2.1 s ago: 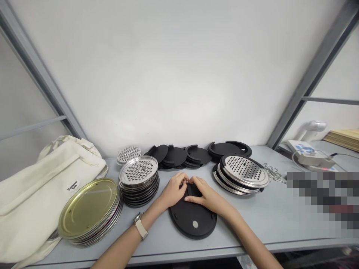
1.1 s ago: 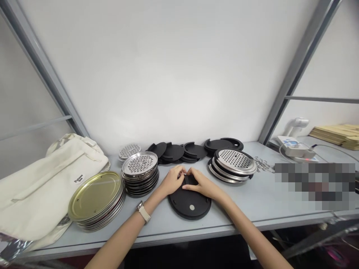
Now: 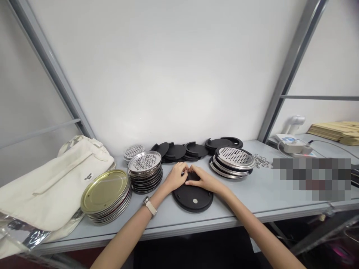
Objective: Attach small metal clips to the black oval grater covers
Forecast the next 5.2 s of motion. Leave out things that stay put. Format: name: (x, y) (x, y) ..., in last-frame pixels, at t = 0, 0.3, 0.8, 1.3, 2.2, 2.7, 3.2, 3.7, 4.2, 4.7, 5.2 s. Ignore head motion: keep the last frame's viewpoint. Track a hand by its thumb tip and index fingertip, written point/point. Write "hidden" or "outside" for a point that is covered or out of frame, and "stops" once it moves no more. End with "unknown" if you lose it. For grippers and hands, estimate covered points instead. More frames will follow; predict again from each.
left hand: (184, 173)/(188, 173) (185, 172)/(189, 172) (189, 172)/(189, 174) (190, 176)/(189, 174) (194, 180)/(189, 174) (192, 186)/(189, 174) stops

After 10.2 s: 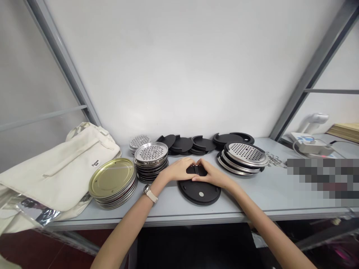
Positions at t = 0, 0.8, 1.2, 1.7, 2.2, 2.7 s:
left hand: (199, 177)/(198, 167) (199, 178)/(198, 168) (199, 178)/(197, 168) (198, 170)/(197, 169) (195, 168)/(196, 168) (201, 178)/(196, 170)
right hand: (194, 179)/(197, 168) (193, 179)/(196, 168) (193, 178)/(196, 168) (193, 174)/(197, 169) (196, 168)/(198, 168) (197, 167)/(199, 169)

